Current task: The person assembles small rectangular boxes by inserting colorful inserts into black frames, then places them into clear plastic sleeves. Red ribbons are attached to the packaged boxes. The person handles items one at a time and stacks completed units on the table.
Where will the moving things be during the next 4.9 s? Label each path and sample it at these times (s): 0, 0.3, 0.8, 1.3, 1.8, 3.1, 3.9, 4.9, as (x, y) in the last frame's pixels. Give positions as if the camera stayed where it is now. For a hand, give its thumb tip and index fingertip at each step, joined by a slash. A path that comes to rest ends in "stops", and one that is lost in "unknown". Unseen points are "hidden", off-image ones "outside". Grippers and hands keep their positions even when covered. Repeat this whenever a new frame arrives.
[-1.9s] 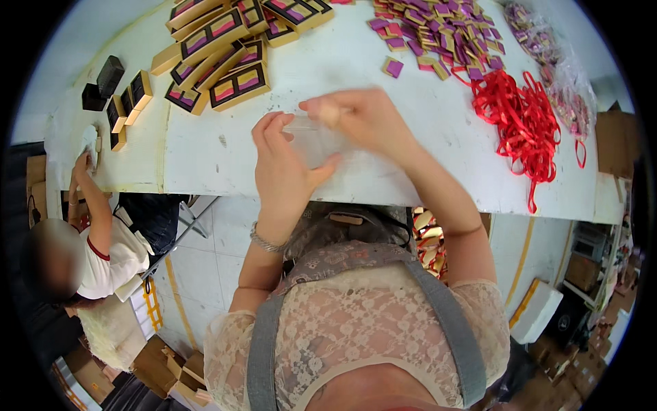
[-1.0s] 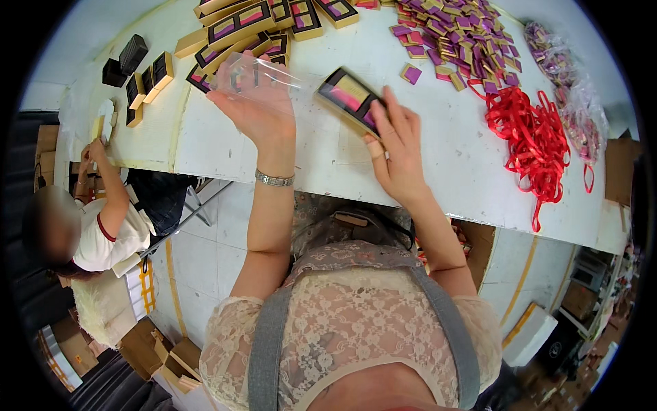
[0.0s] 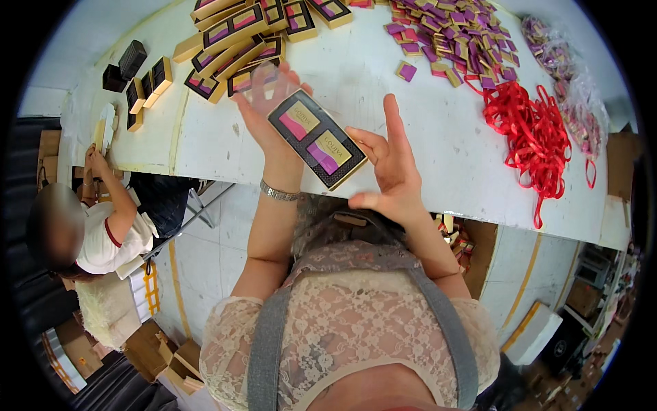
clear plastic sleeve: (303, 125) (377, 143) (371, 167) (369, 179) (374, 185) (349, 102) (341, 87) (414, 202)
gold and black box with inserts: (317, 139) (379, 145) (371, 169) (368, 180) (374, 185) (349, 102) (341, 87) (414, 202)
red ribbon loop: hidden hidden hidden hidden hidden (371, 99) (345, 56) (413, 186)
left hand: (236, 96)/(267, 69) (333, 122)/(356, 112) (386, 152)/(368, 127) (379, 168)/(372, 137) (380, 168)/(378, 129) (347, 53)/(341, 41) (312, 40)/(331, 38) (392, 161)/(376, 128)
right hand: (345, 181)/(387, 100) (385, 164)/(402, 92) (382, 126)/(382, 120) (384, 154)/(381, 137) (475, 179)/(483, 170) (386, 145)/(392, 140) (365, 134)/(364, 124) (427, 195)/(424, 165)

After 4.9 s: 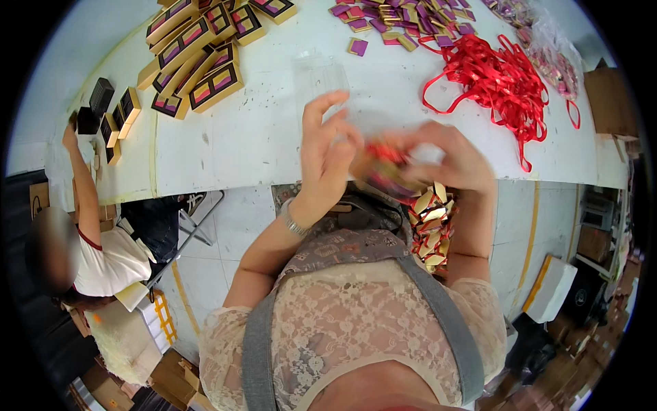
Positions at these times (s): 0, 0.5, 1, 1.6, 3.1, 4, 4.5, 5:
clear plastic sleeve: (320, 80) (323, 99) (313, 136) (351, 120) (219, 88) (216, 88) (225, 90) (310, 106)
gold and black box with inserts: (275, 8) (275, 8) hidden hidden (286, 11) (311, 92) (299, 117) (315, 108)
left hand: (354, 130)/(333, 102) (330, 134)/(303, 99) (277, 94)/(271, 73) (330, 114)/(319, 95) (179, 93)/(203, 63) (167, 111)/(186, 76) (179, 103)/(204, 72) (263, 100)/(299, 79)
right hand: (399, 159)/(391, 130) (327, 97)/(349, 83) (324, 133)/(320, 102) (333, 121)/(334, 97) (304, 22)/(305, 8) (348, 135)/(344, 109) (338, 150)/(331, 125) (347, 132)/(369, 68)

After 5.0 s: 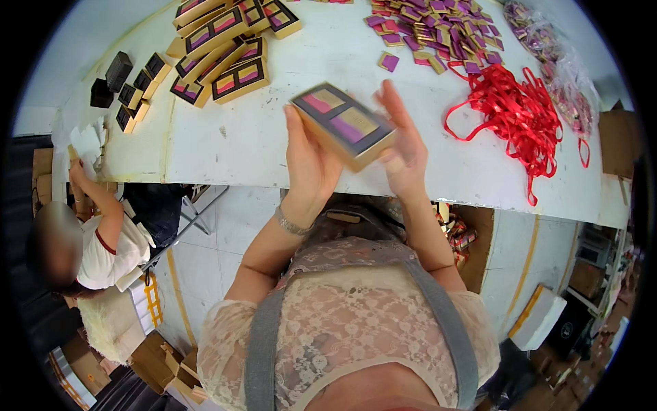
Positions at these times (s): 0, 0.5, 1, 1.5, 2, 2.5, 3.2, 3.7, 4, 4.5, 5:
clear plastic sleeve: (339, 123) (354, 169) (350, 174) (359, 180) (341, 181) (365, 146) (310, 116) (309, 110) (306, 110) (321, 78) (326, 86)
gold and black box with inserts: (343, 125) (353, 174) (350, 177) (358, 182) (341, 181) (365, 146) (310, 116) (309, 110) (306, 110) (321, 78) (326, 86)
red ribbon loop: (464, 120) (464, 120) (464, 120) (464, 120) (464, 120) (392, 103) (333, 113) (315, 104) (314, 90) (329, 56) (319, 70)
left hand: (288, 107)/(325, 89) (367, 150)/(353, 125) (361, 162)/(350, 135) (371, 163)/(371, 137) (346, 144)/(346, 118) (373, 122)/(354, 90) (282, 72)/(297, 60) (273, 72)/(295, 67) (303, 84)/(296, 57) (298, 38)/(308, 33) (342, 74)/(276, 61)
right hand: (370, 151)/(397, 89) (366, 125)/(370, 121) (365, 140)/(360, 130) (385, 159)/(379, 141) (398, 193)/(398, 182) (397, 103)/(395, 107) (357, 149)/(356, 140) (344, 153)/(341, 135) (344, 164)/(339, 144) (347, 130)/(341, 127) (365, 122)/(365, 112)

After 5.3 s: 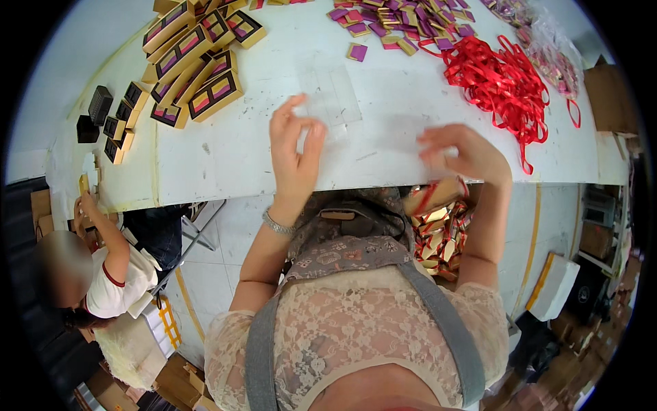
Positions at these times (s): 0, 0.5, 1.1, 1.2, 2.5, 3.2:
clear plastic sleeve: (331, 90) (320, 109) (305, 143) (314, 125) (309, 151) (196, 134)
gold and black box with inserts: (215, 97) (215, 97) (215, 97) (215, 97) (215, 97) (287, 150)
left hand: (332, 132)/(318, 112) (296, 115)/(280, 103) (295, 92)/(285, 65) (292, 94)/(284, 65) (315, 149)/(296, 127) (156, 156)/(171, 123)
right hand: (417, 154)/(412, 140) (336, 107)/(342, 95) (314, 169)/(320, 108) (315, 160)/(325, 102) (320, 144)/(313, 127) (310, 163)/(294, 144)

